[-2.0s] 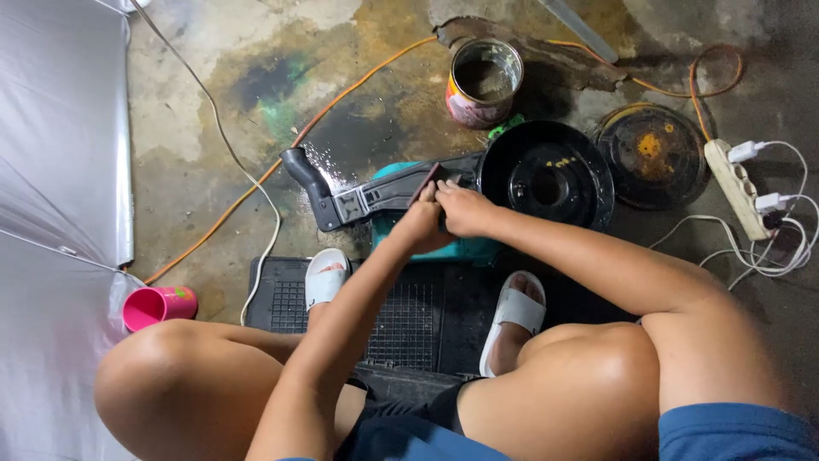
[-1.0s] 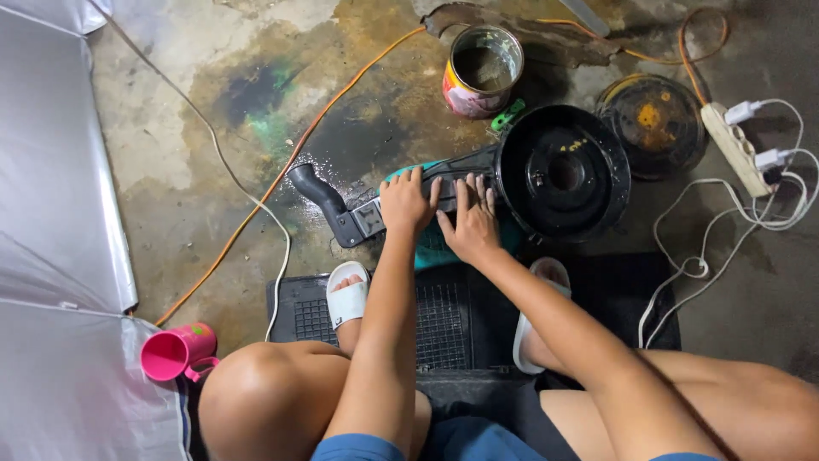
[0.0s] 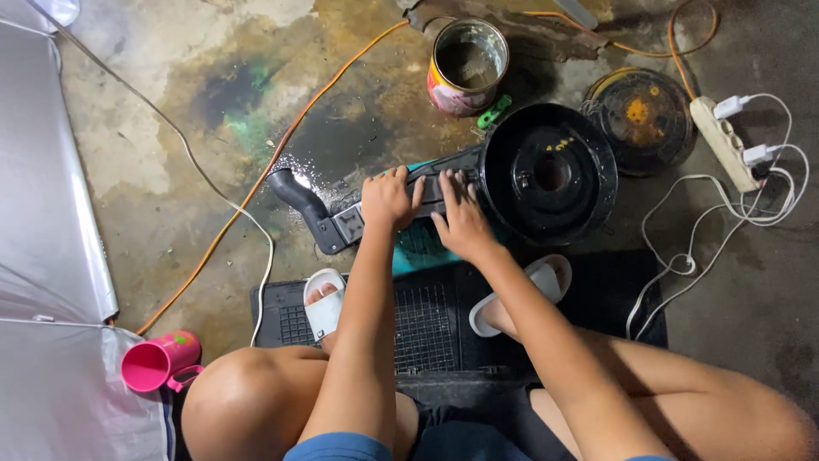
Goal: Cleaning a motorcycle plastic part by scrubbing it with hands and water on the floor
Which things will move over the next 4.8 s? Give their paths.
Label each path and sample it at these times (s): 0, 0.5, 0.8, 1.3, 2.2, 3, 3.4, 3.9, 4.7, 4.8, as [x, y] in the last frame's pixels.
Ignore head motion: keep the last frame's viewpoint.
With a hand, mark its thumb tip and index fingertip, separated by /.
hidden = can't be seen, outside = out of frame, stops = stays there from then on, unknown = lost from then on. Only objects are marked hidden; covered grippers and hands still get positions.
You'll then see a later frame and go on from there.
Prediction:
reddish-brown sandpaper piece: hidden [451, 199] [451, 200] [454, 212] [456, 205] [461, 203] [461, 196] [465, 193] [474, 204] [486, 204]
left hand: [422, 181]/[402, 181] [424, 177]/[404, 177] [426, 180]/[405, 181] [426, 187]/[405, 187] [427, 186]/[407, 186] [426, 188]/[406, 187] [427, 190]/[408, 189] [430, 178]/[409, 180] [431, 186]/[406, 182] [437, 193]/[409, 174]
right hand: [433, 216]/[443, 171] [458, 219]/[448, 189] [455, 216]/[443, 187] [456, 230]/[451, 196] [463, 219]/[453, 196] [461, 215]/[461, 199] [462, 207]/[460, 197] [465, 199]/[462, 190] [472, 207]/[468, 195] [480, 206]/[479, 194]

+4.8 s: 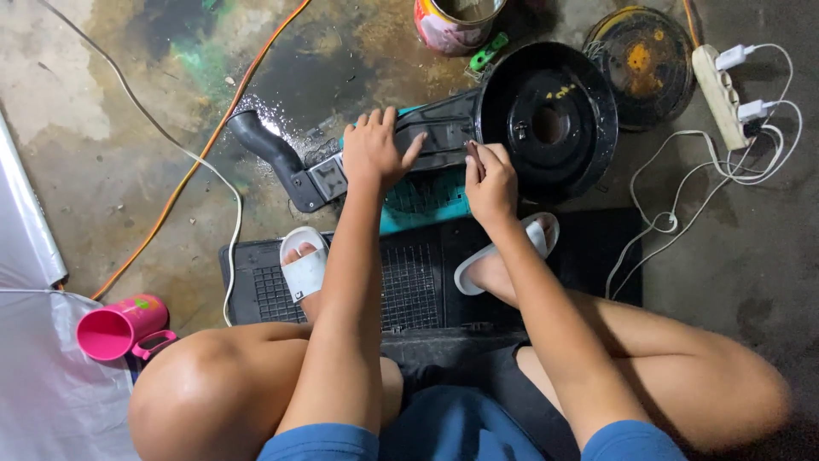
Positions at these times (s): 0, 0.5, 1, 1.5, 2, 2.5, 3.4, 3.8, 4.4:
reddish-brown sandpaper piece: [475, 156] [490, 154] [494, 158] [462, 158] [449, 134] [448, 139] [449, 136] [445, 137] hidden
left hand: [421, 140]/[390, 117] [433, 159]/[453, 124] [436, 162]/[443, 126] [423, 128]/[414, 108] [422, 130]/[408, 113] stops
right hand: [469, 158]/[468, 145] [483, 154]/[482, 155] [487, 161]/[490, 158] [460, 161]/[461, 145] [450, 134]/[449, 123] [451, 151]/[448, 137] [455, 152]/[450, 135] stops

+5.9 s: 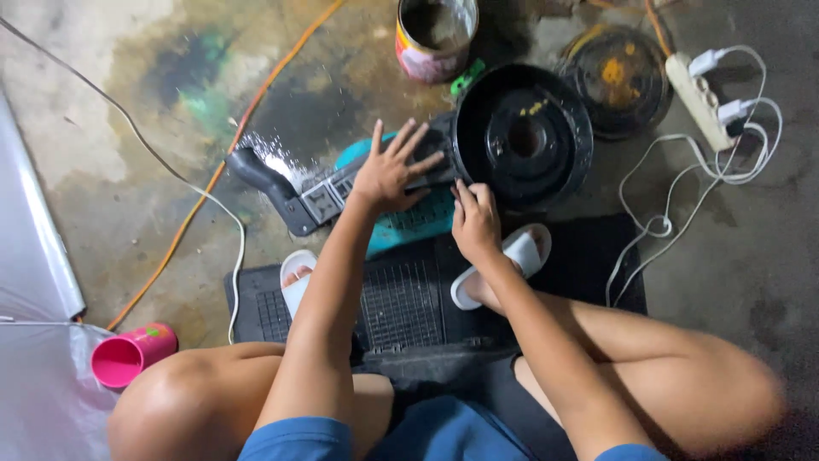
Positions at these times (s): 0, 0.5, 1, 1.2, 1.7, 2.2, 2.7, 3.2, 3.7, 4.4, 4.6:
reddish-brown sandpaper piece: [457, 192] [428, 174] [417, 173] [435, 154] [437, 156] [417, 161] [429, 154] [437, 141] [410, 162] stops
left hand: [425, 194]/[441, 157] [410, 146]/[391, 109] [388, 132]/[375, 106] [386, 132]/[373, 108] [376, 163]/[368, 157] [380, 152]/[367, 157] [385, 155]/[364, 158] [382, 156]/[361, 158] stops
right hand: [458, 202]/[457, 182] [434, 181]/[421, 173] [396, 207]/[408, 202] [406, 181]/[435, 154] [387, 202]/[430, 153] [391, 233]/[411, 161] [383, 220]/[418, 153] [390, 210]/[430, 144] [376, 241]/[405, 167] [387, 234]/[408, 161] [381, 231]/[408, 161]

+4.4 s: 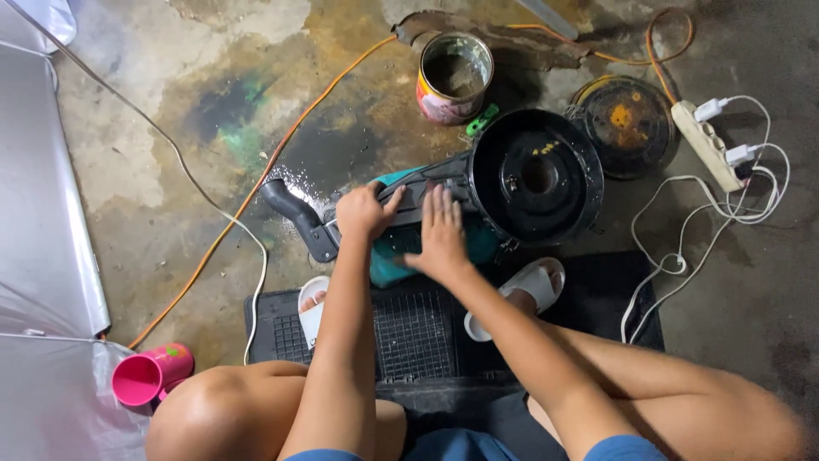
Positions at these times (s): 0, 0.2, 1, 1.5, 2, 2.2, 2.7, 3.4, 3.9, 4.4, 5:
reddish-brown sandpaper piece: [434, 192] [432, 192] [446, 178] [425, 191] [442, 177] [444, 179] [418, 192] [419, 193] [421, 194] [424, 190] [416, 188]
left hand: [400, 193]/[381, 195] [400, 194]/[380, 196] [401, 189]/[380, 193] [400, 187]/[379, 192] [394, 180]/[380, 191] stops
right hand: [406, 263]/[428, 194] [401, 260]/[428, 194] [403, 242]/[442, 180] [407, 259]/[419, 193] [391, 241]/[435, 178] [394, 237]/[438, 176] [396, 264]/[412, 194] [398, 255]/[408, 191] [392, 239]/[415, 204] [404, 212]/[415, 191] [410, 205]/[412, 175]

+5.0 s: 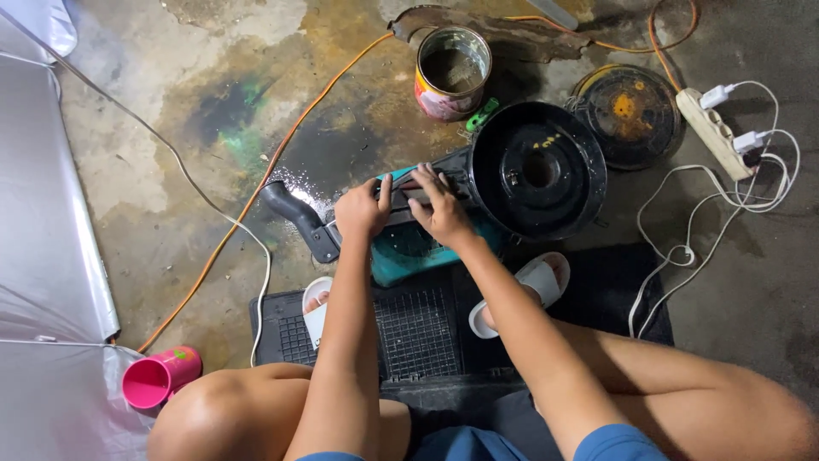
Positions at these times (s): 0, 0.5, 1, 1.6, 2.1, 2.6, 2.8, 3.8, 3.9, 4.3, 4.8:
reddish-brown sandpaper piece: [415, 186] [415, 189] [419, 197] [416, 201] [422, 201] [423, 202] [417, 201] stops
left hand: [388, 179]/[379, 194] [401, 194]/[382, 191] [405, 197]/[383, 190] [395, 186]/[382, 192] [394, 183]/[381, 190] stops
right hand: [409, 203]/[410, 173] [413, 194]/[407, 177] [407, 205]/[417, 177] [395, 210]/[412, 194] [414, 210]/[410, 195] [409, 202]/[419, 191] [409, 211]/[414, 190] [422, 200]/[411, 192] [421, 198]/[412, 192] [410, 207]/[413, 172] [406, 215]/[409, 182]

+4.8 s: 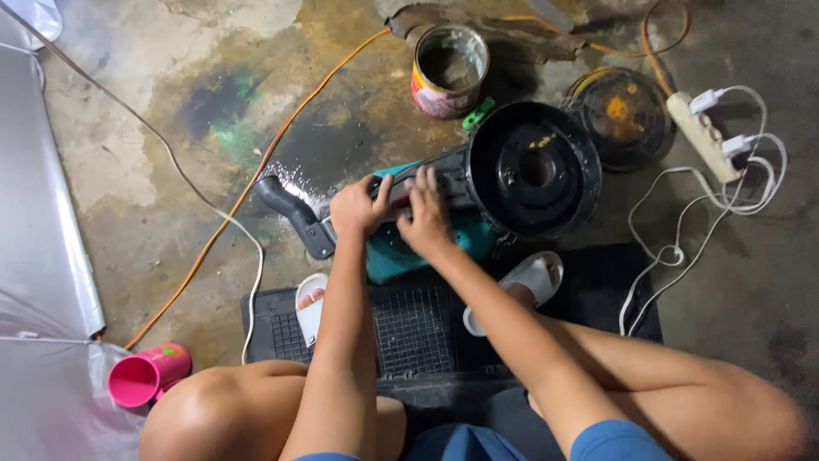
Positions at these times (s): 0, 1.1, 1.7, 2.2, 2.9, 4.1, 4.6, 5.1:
right hand: [403, 214]/[407, 181] [402, 209]/[411, 177] [412, 201]/[430, 172] [407, 202]/[426, 170] [407, 204]/[417, 173] [393, 219]/[402, 178] [388, 212]/[399, 177] [401, 206]/[417, 170]

